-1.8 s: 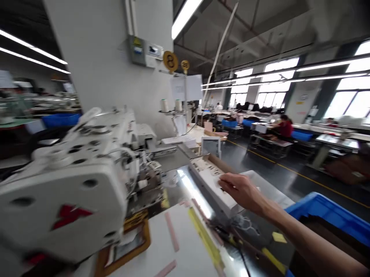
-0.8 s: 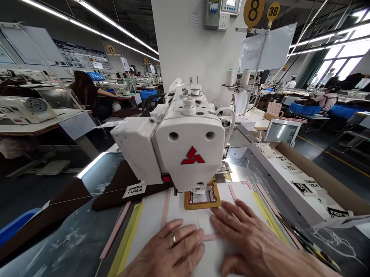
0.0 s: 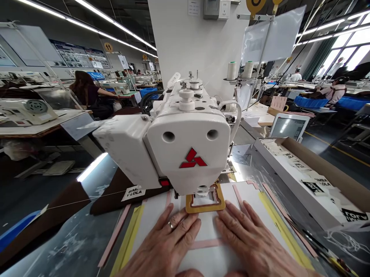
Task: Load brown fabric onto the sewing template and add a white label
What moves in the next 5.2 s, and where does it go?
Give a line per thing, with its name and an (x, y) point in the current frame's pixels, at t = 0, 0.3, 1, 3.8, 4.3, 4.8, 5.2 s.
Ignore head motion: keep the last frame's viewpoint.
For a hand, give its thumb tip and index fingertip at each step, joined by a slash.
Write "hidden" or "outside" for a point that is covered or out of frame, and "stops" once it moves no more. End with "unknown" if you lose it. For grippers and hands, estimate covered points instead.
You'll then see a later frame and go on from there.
right hand: outside/(216, 218) outside/(215, 225) outside/(204, 216) outside unknown

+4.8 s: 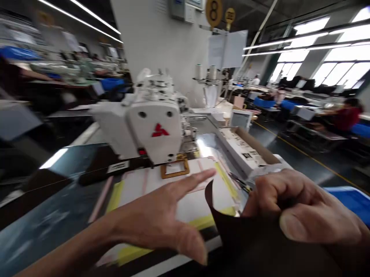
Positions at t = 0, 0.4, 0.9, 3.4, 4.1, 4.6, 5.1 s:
brown fabric piece: (260, 248) (169, 226) (161, 231) (177, 196) (176, 196) (176, 189) (174, 181)
left hand: (198, 270)/(205, 177) (159, 211)/(152, 211) (144, 197)/(146, 200) (142, 173)/(140, 175) (150, 198)/(157, 178) (151, 209)/(160, 192) (150, 202)/(156, 185)
right hand: (293, 233)/(288, 230) (191, 178)/(193, 177) (201, 224)/(192, 196) (197, 163)/(195, 163) (194, 172)/(191, 165) (200, 187)/(193, 181) (200, 184)/(193, 178)

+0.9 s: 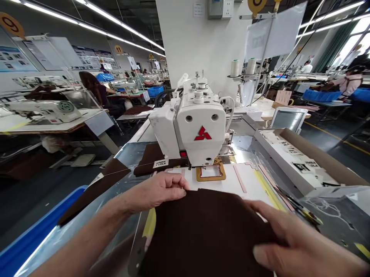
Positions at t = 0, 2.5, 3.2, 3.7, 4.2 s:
brown fabric piece: (205, 235) (216, 198) (215, 198) (214, 190) (212, 182)
left hand: (189, 195)/(190, 198) (183, 169)/(180, 170) (190, 194)/(196, 176) (191, 205)/(199, 190) (190, 198)/(195, 183)
right hand: (253, 244)/(235, 204) (237, 167)/(234, 166) (233, 176)/(229, 168) (241, 195)/(233, 186) (242, 191)/(233, 182)

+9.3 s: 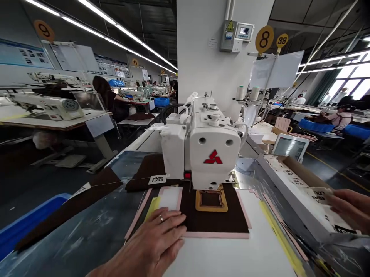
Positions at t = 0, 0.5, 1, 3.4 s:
white label with black lettering: hidden (202, 276) (193, 267) hidden
left hand: (178, 240)/(192, 231) outside outside unknown

